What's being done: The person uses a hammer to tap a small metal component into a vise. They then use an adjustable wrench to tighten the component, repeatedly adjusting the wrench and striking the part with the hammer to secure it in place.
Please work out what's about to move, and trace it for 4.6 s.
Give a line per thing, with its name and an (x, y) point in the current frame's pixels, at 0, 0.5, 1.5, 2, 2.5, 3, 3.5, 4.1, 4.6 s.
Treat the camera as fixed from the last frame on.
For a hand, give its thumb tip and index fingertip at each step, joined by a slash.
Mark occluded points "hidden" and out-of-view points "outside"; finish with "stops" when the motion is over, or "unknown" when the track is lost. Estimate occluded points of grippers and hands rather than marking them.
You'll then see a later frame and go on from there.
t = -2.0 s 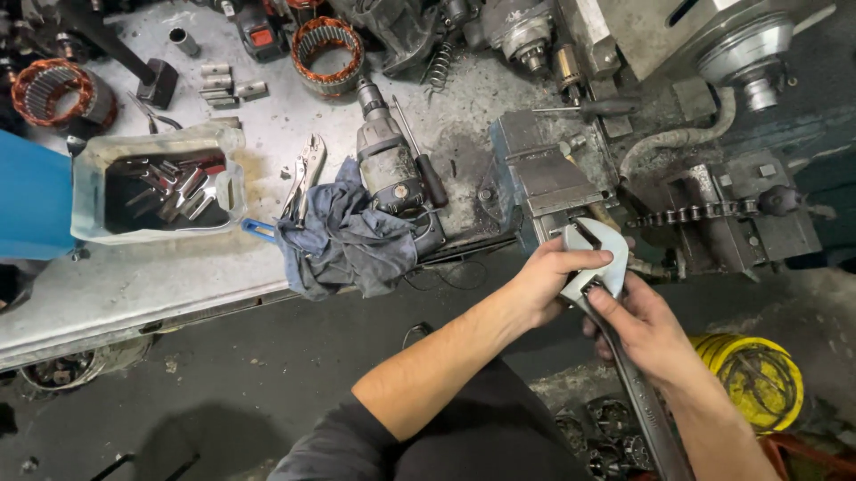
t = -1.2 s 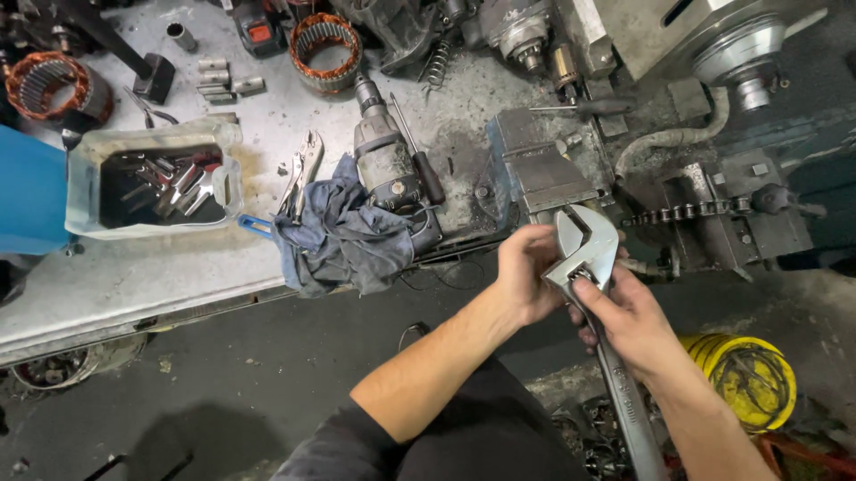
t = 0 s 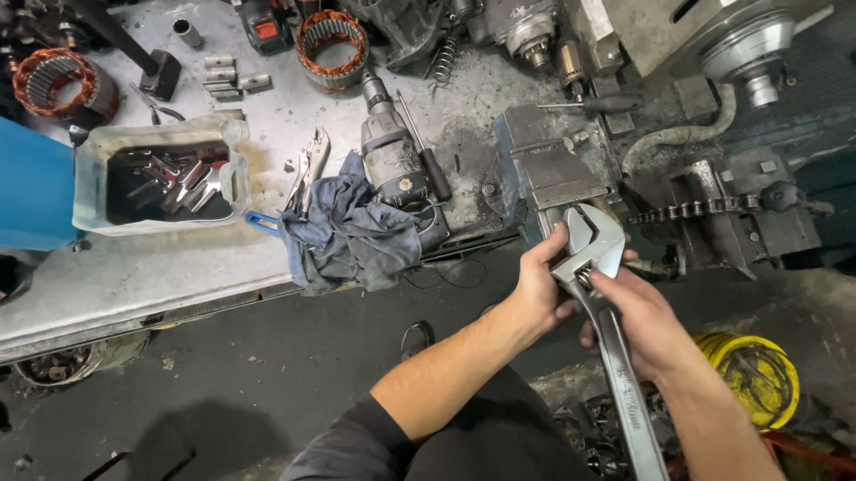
large silver adjustable wrench: (615, 361) (624, 359) (611, 338) (625, 346) (618, 350) (621, 357) (620, 358) (554, 361) (508, 338)
left hand: (558, 221)/(618, 236) (561, 222)/(622, 237) (561, 218)/(626, 227) (589, 308)/(632, 334) (660, 422)/(667, 415) (662, 428)/(666, 418) (630, 411)/(656, 421) (550, 393)/(562, 433) (510, 368)/(493, 400)
right hand: (595, 275)/(581, 282) (596, 272)/(583, 286) (591, 268)/(577, 278) (593, 267)/(583, 282) (597, 277)/(573, 270) (591, 275)/(572, 273) (605, 305)/(570, 319) (566, 312)/(547, 332) (548, 280)/(522, 292)

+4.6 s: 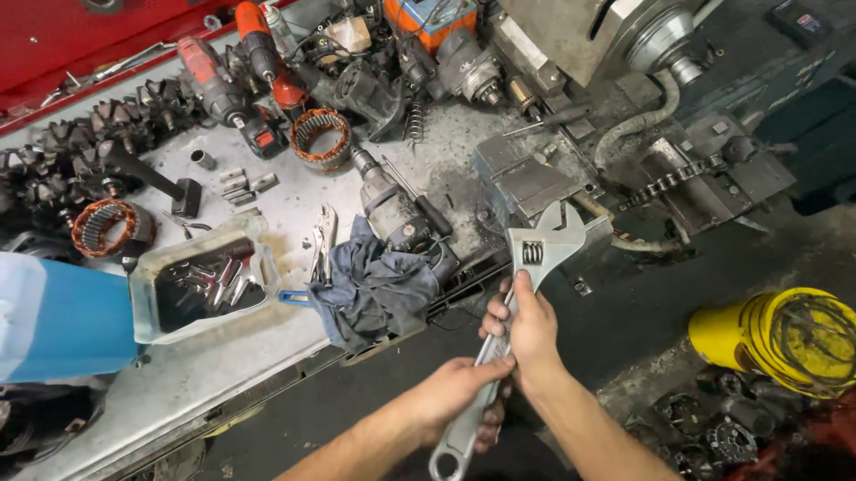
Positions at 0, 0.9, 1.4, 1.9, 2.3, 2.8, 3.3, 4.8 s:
large silver adjustable wrench: (500, 334) (431, 258) (429, 197) (472, 136) (534, 122) (571, 124) (606, 142) (599, 278)
left hand: (508, 359)/(502, 393) (402, 289)/(399, 260) (369, 199)/(374, 183) (445, 113)/(453, 97) (530, 77)/(539, 74) (583, 78)/(597, 74) (640, 119)/(644, 114) (641, 373)/(643, 351)
right hand: (521, 274)/(504, 290) (547, 259)/(553, 175) (513, 240)/(520, 200) (519, 228)/(547, 203) (521, 224)/(565, 215) (528, 233)/(561, 224) (583, 247)/(584, 231) (560, 237)/(586, 196)

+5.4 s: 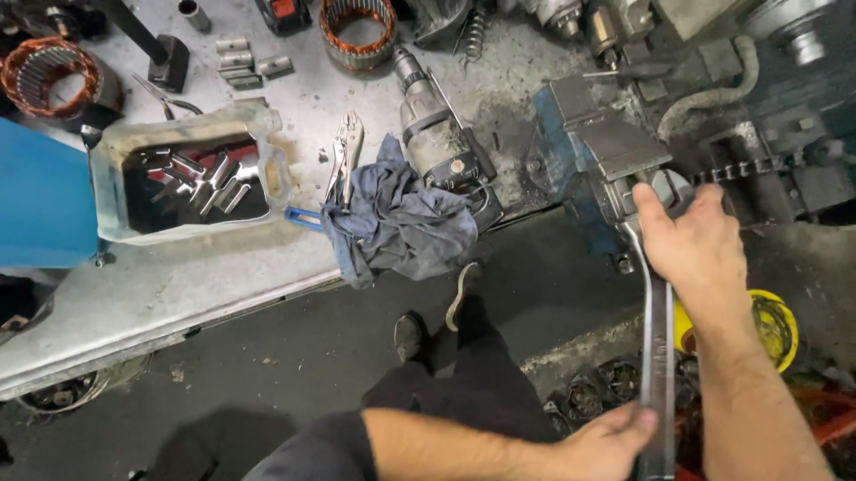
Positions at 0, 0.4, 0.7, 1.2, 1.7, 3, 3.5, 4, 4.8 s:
large silver adjustable wrench: (658, 327) (545, 303) (511, 258) (466, 159) (498, 100) (735, 74) (781, 113) (752, 243) (624, 315)
left hand: (652, 419)/(663, 416) (498, 335)/(517, 365) (470, 270)/(463, 317) (344, 78)/(374, 127) (433, 46)/(373, 45) (710, 190)/(668, 91) (668, 183)/(679, 150) (668, 217)/(707, 199) (605, 285)/(583, 249)
right hand: (639, 193)/(698, 198) (604, 197)/(673, 137) (589, 240)/(566, 147) (497, 194)/(525, 176) (495, 136)/(522, 125) (678, 124)/(668, 122) (747, 157)/(761, 166) (741, 278)/(772, 270) (620, 321)/(603, 336)

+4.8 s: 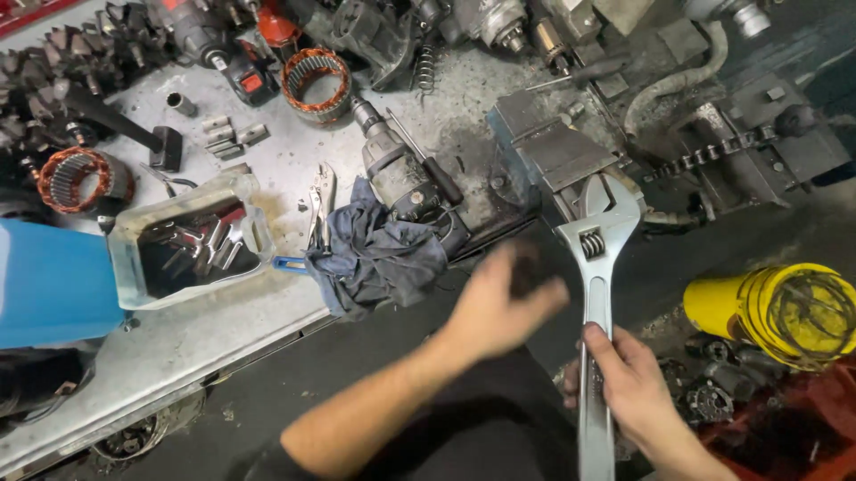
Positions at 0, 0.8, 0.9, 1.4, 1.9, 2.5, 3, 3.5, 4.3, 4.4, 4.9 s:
large silver adjustable wrench: (597, 321) (505, 291) (499, 277) (457, 193) (575, 42) (618, 2) (622, 58) (625, 75) (762, 69) (792, 66) (753, 79)
left hand: (559, 294)/(539, 260) (479, 332)/(482, 354) (463, 319)/(457, 345) (382, 251)/(384, 232) outside outside outside outside (601, 67)/(607, 51) (590, 165)/(587, 132) (585, 198)/(578, 181)
right hand: (591, 327)/(579, 344) (605, 213)/(612, 172) (588, 211)/(589, 178) (576, 203)/(581, 196) (578, 195)/(585, 191) (575, 135)/(546, 100) (575, 75)/(573, 99) (592, 85)/(614, 92) (713, 85)/(704, 131) (753, 72)/(726, 124) (725, 78)/(684, 125)

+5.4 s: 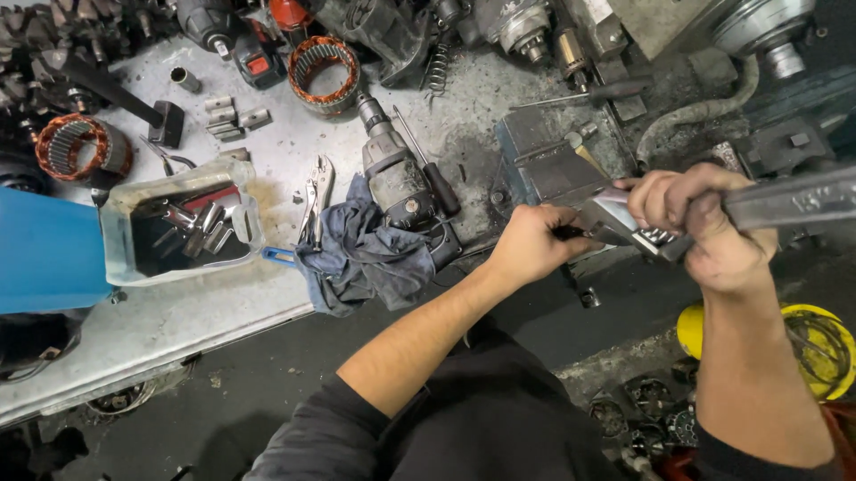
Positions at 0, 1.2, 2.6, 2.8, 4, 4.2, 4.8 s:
large silver adjustable wrench: (756, 204) (734, 260) (754, 173) (759, 197) (703, 83) (698, 89) (665, 91)
left hand: (597, 248)/(587, 226) (658, 259)/(653, 132) outside outside (827, 20)/(818, 24) outside (734, 108)/(696, 113)
right hand: (694, 233)/(680, 224) (687, 232)/(670, 252) (594, 195)/(616, 156) (634, 188)/(627, 178) (602, 178)/(622, 114) (593, 162)/(628, 148) (636, 192)/(645, 176)

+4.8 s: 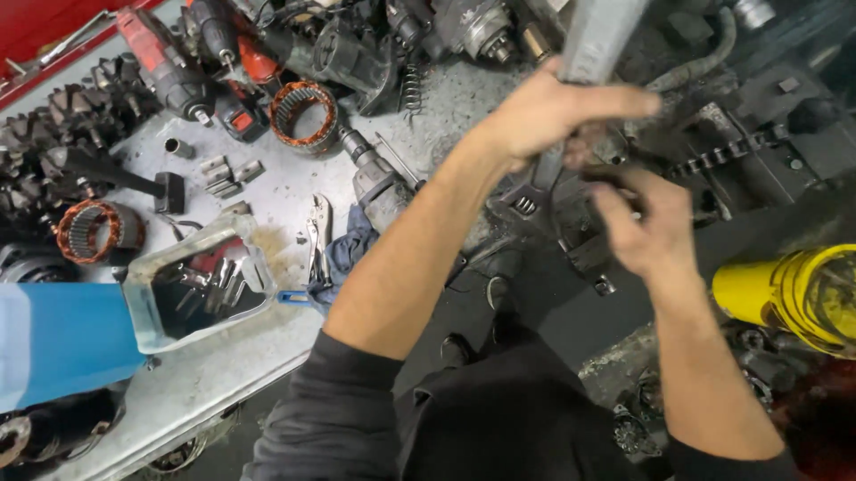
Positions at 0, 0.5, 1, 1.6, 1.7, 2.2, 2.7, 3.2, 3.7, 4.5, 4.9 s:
large silver adjustable wrench: (568, 114) (303, 198) (314, 240) (440, 136) (440, 128) (428, 140) (426, 145) (434, 125) stops
small metal pin: hidden (572, 229) (576, 225) (587, 223) (587, 223) (580, 235) (572, 246) (573, 247) (581, 252) (579, 246) (576, 244)
left hand: (647, 112)/(617, 118) (386, 210)/(349, 243) (353, 201)/(336, 223) (457, 67)/(444, 106) (454, 69)/(443, 106) (438, 103)/(425, 124) (432, 123)/(404, 131) (571, 228)/(543, 202) (585, 257)/(573, 239) (579, 249)/(571, 233) (595, 250)/(578, 224)
right hand: (585, 194)/(592, 176) (573, 241)/(570, 220) (567, 236)/(573, 224) (582, 241)/(593, 200) (608, 232)/(618, 189) (616, 237)/(603, 200) (577, 253)/(568, 232) (567, 261)/(561, 222) (581, 270)/(571, 243) (576, 261)/(579, 243) (584, 255)/(564, 230)

